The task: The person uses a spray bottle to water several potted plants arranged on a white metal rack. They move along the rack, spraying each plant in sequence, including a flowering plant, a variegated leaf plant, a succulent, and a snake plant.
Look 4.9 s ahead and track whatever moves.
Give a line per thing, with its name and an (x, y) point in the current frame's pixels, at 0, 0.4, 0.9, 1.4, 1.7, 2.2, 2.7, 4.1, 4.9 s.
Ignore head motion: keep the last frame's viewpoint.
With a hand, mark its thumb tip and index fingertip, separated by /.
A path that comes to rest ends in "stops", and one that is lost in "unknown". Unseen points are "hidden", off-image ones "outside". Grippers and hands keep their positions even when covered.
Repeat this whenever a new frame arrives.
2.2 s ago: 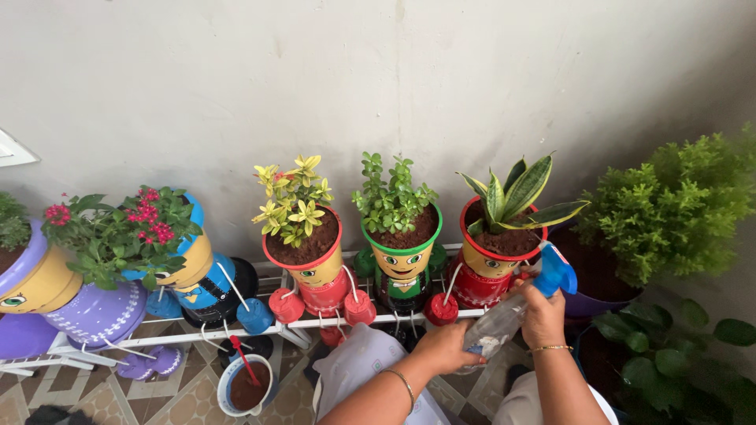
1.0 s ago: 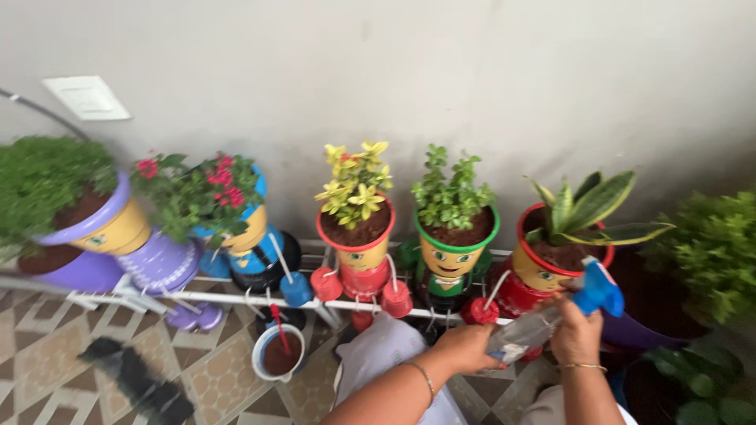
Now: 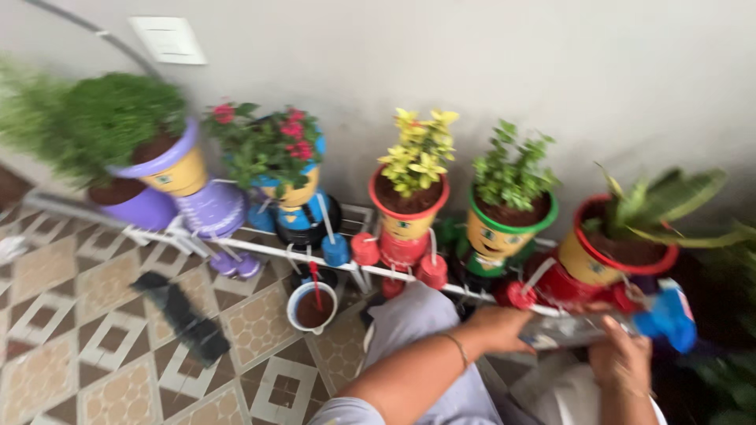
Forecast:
clear spray bottle with blue nozzle: (599, 328) (600, 354) (608, 347) (562, 327) (544, 313) (643, 325) (599, 314) (615, 319) (613, 316)
left hand: (533, 356)/(535, 320) (535, 371)/(541, 336) (551, 380)/(552, 340) (535, 369)/(536, 343) (525, 360)/(520, 338) (529, 346)/(528, 314) (536, 347)/(531, 300) (582, 368)/(569, 335) (579, 364)/(567, 331)
right hand: (608, 321)/(616, 301) (614, 338)/(628, 324) (625, 324)/(647, 310) (568, 293)/(572, 287) (542, 277)/(556, 257) (697, 302)/(714, 300) (616, 282)/(640, 273) (635, 292)/(639, 285) (632, 287)/(636, 282)

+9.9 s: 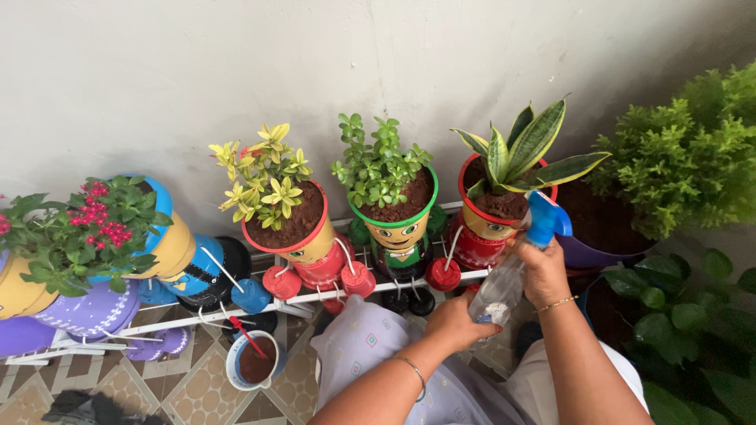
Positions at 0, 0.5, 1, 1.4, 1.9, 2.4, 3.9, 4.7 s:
clear spray bottle with blue nozzle: (513, 272) (514, 271) (517, 272) (515, 278) (500, 282) (484, 257) (489, 245) (488, 245)
left hand: (499, 332)/(481, 301) (500, 333)/(480, 302) (501, 332)/(481, 301) (495, 336)/(480, 301) (492, 342)/(486, 307) (467, 280)/(470, 276) (472, 269)/(473, 268) (473, 269)/(475, 266)
right hand: (512, 243)/(515, 226) (514, 244)/(516, 227) (517, 244)/(527, 229) (515, 255)/(525, 232) (493, 270)/(510, 227) (470, 234)/(509, 196) (474, 225)/(506, 190) (473, 225)/(504, 191)

